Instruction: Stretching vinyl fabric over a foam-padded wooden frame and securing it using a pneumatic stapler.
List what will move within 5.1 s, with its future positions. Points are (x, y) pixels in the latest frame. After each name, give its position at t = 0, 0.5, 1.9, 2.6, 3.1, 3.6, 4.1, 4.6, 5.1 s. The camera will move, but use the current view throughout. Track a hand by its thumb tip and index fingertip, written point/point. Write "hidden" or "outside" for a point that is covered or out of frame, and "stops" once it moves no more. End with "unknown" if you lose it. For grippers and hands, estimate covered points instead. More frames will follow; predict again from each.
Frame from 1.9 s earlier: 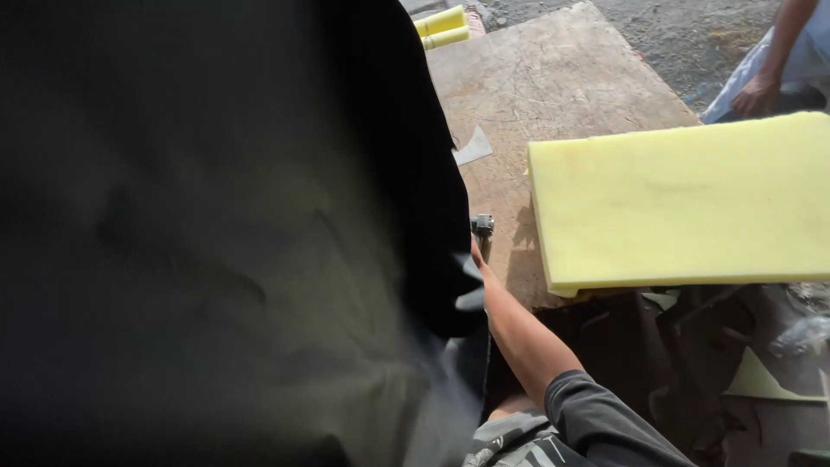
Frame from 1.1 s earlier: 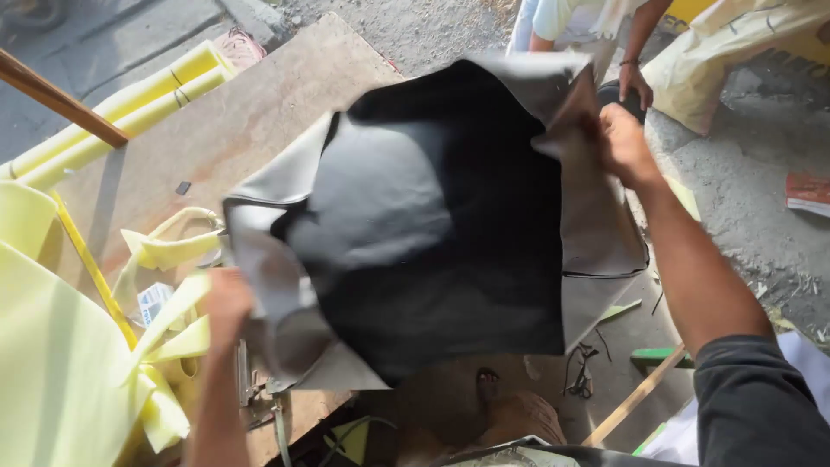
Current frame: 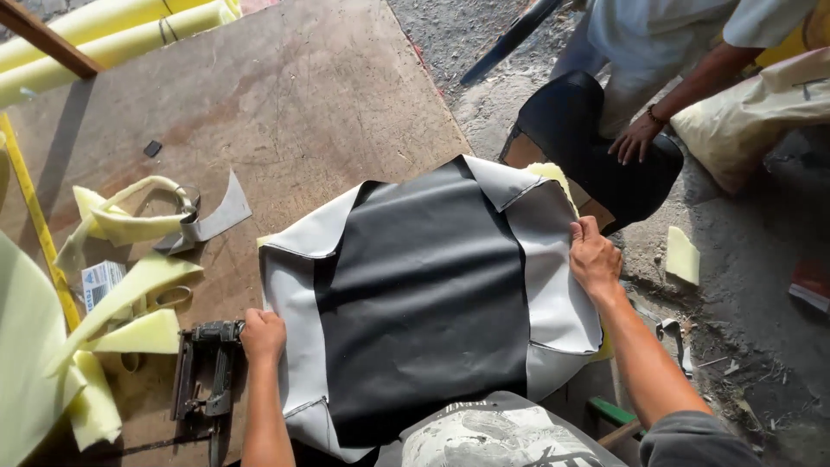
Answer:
black vinyl seat cover with grey backing: (425, 305) (435, 284) (421, 281) (523, 194) (519, 188) (500, 215) (410, 286) (459, 264) (464, 266)
wooden seat frame padded with yellow foam: (434, 285) (434, 285) (431, 273) (549, 199) (542, 192) (518, 206) (422, 277) (469, 265) (480, 268)
right hand: (574, 222)/(582, 228) (574, 220)/(582, 226) (554, 222)/(550, 251) (576, 210)/(561, 223) (573, 207)/(555, 223) (554, 204)/(554, 218) (546, 238)/(553, 246) (607, 231)/(614, 244) (604, 224)/(618, 213)

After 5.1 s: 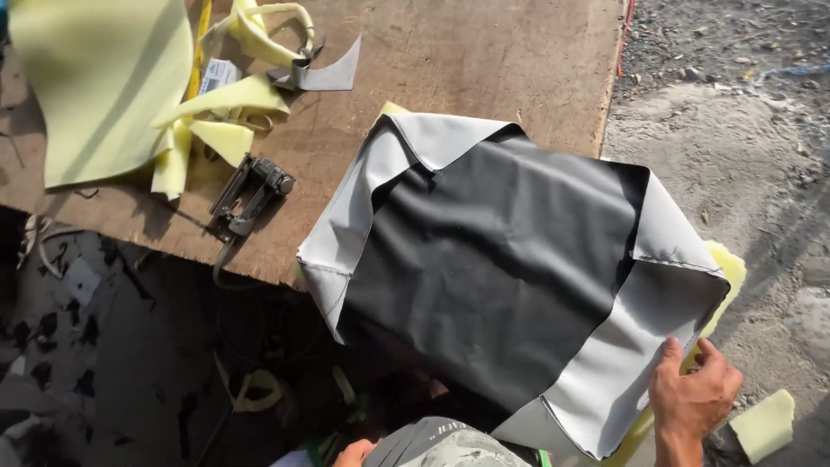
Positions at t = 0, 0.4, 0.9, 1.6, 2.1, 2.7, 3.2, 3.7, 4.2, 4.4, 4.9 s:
black vinyl seat cover with grey backing: (499, 266) (502, 271) (492, 277) (487, 280) (512, 269) (512, 271) (571, 277) (554, 275) (548, 254) (535, 252) (502, 273)
wooden seat frame padded with yellow foam: (512, 279) (516, 279) (508, 287) (499, 290) (524, 273) (520, 275) (582, 286) (564, 280) (554, 258) (542, 256) (502, 273)
left hand: (372, 439)/(366, 451) (252, 324)/(258, 327) (341, 187)/(340, 191) (347, 192)/(340, 190) (360, 193)/(363, 201) (417, 109)/(419, 91) (690, 300)/(718, 274) (705, 273)/(700, 269) (684, 284)/(684, 266) (661, 281)/(682, 270) (664, 293)/(638, 277)
right hand: (674, 341)/(703, 342) (680, 334)/(695, 349) (691, 354)/(696, 358) (691, 341)/(704, 345) (683, 336)/(651, 357) (669, 350)/(651, 351) (596, 417)/(594, 437) (593, 405)/(609, 415) (669, 309)/(689, 304) (677, 312)/(673, 323) (659, 324)/(627, 338)

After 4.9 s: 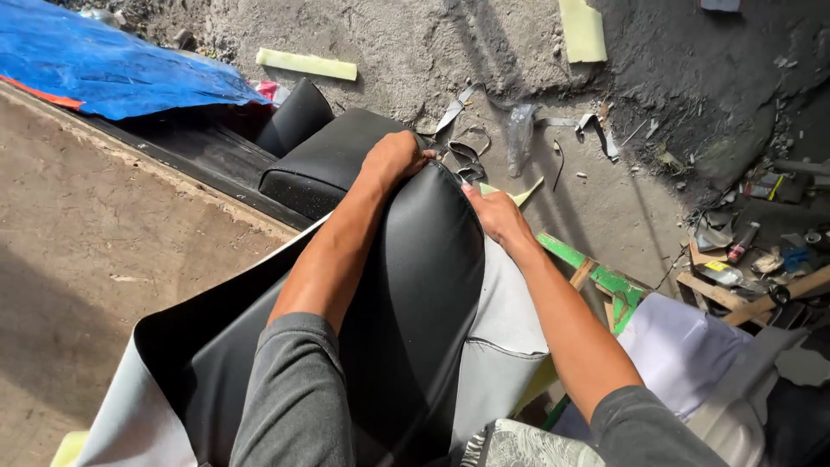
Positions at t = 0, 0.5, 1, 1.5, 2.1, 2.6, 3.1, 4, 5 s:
black vinyl seat cover with grey backing: (363, 344) (356, 345) (383, 329) (390, 351) (324, 313) (333, 320) (320, 378) (311, 427) outside
wooden seat frame padded with yellow foam: (363, 344) (370, 346) (388, 331) (396, 352) (331, 315) (333, 320) (320, 378) (294, 430) outside
left hand: (436, 149)/(409, 162) (471, 208)/(456, 166) (565, 333)/(566, 311) (532, 345)/(539, 323) (534, 266)/(528, 265) (548, 266)/(556, 250) (469, 223)/(448, 184) outside outside
right hand: (468, 186)/(473, 213) (511, 204)/(503, 225) (558, 330)/(546, 314) (534, 353)/(540, 330) (538, 301)/(526, 303) (533, 287)/(519, 285) (455, 346)/(477, 276) (201, 391)/(207, 308) (263, 371)/(268, 312)

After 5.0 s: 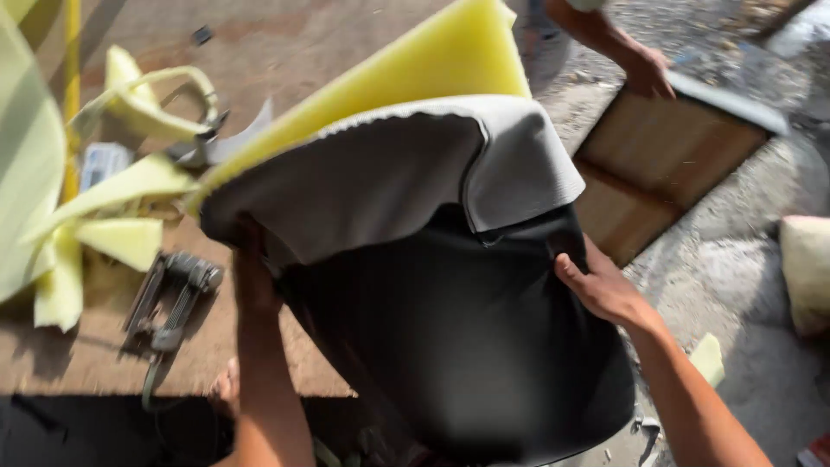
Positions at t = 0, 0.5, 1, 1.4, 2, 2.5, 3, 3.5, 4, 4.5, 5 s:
black vinyl seat cover with grey backing: (434, 285) (448, 297) (461, 316) (479, 322) (467, 314) (462, 303) (454, 305) (462, 321) (472, 332) (482, 314) (498, 314)
wooden seat frame padded with yellow foam: (428, 246) (470, 294) (475, 318) (487, 322) (480, 317) (472, 310) (454, 305) (462, 321) (472, 332) (482, 314) (500, 319)
left hand: (243, 214)/(266, 211) (551, 205)/(546, 191) (541, 238)/(530, 215) (549, 232)/(552, 208) (582, 223)/(559, 204) (570, 228)/(564, 212) (552, 226)/(555, 223) (553, 212)/(543, 216) (598, 264)/(568, 267) (578, 230)/(544, 235) (602, 387)/(616, 377)

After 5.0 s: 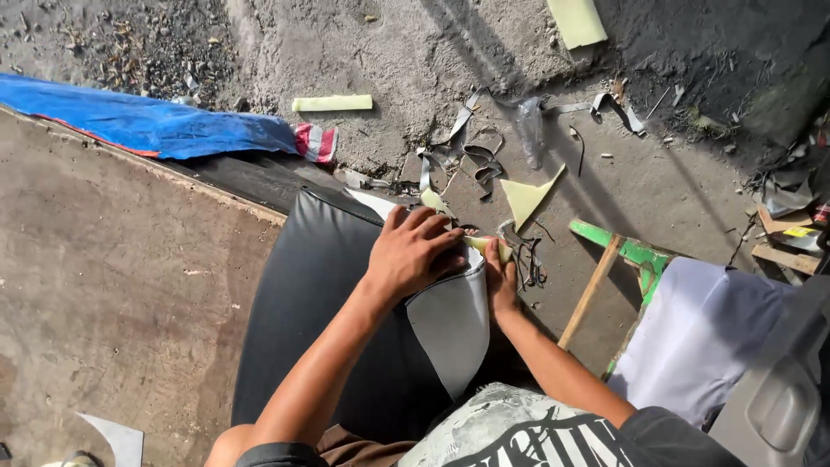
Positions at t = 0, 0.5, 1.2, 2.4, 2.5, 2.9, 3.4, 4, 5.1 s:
black vinyl seat cover with grey backing: (350, 318) (349, 323) (344, 310) (361, 318) (347, 338) (361, 338) (345, 350) (322, 368) (256, 361)
wooden seat frame padded with yellow foam: (357, 318) (355, 323) (344, 310) (361, 318) (347, 338) (361, 338) (345, 350) (249, 359) (226, 366)
left hand: (459, 255)/(461, 229) (442, 225)/(442, 219) (482, 207)/(479, 213) (301, 181)/(311, 192) (294, 187)/(296, 186) outside outside outside (304, 466)/outside
right hand: (491, 234)/(476, 233) (427, 313)/(466, 267) (494, 225)/(495, 242) (442, 193)/(456, 170) (385, 232)/(388, 196) (363, 194)/(400, 184) unknown

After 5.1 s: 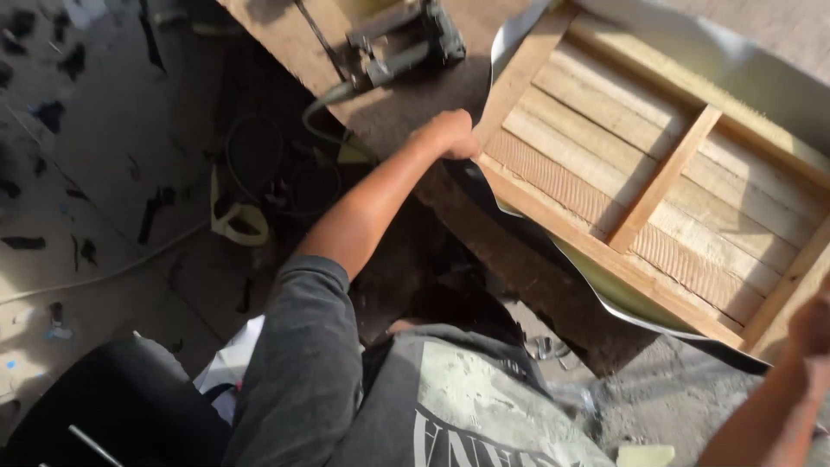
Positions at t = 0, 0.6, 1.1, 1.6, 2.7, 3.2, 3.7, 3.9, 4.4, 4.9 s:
black vinyl seat cover with grey backing: (648, 208) (635, 203) (635, 180) (622, 176) (599, 199) (633, 182) (633, 188) (636, 173) (641, 172) (626, 207)
wooden seat frame padded with yellow foam: (664, 182) (647, 189) (643, 177) (634, 173) (618, 207) (642, 179) (639, 200) (643, 180) (649, 172) (637, 205)
pneumatic stapler: (399, 45) (399, 45) (399, 45) (408, 53) (396, 178) (384, 83) (384, 67) (384, 67) (383, 63) (414, 56)
left hand: (486, 177)/(471, 139) (444, 179)/(429, 186) (451, 204)/(451, 208) (421, 87)/(417, 55) (383, 182)/(387, 181) (415, 79)/(439, 47) (467, 72)/(470, 81) (495, 80)/(505, 85) (410, 90)/(422, 46) (410, 70)/(407, 65)

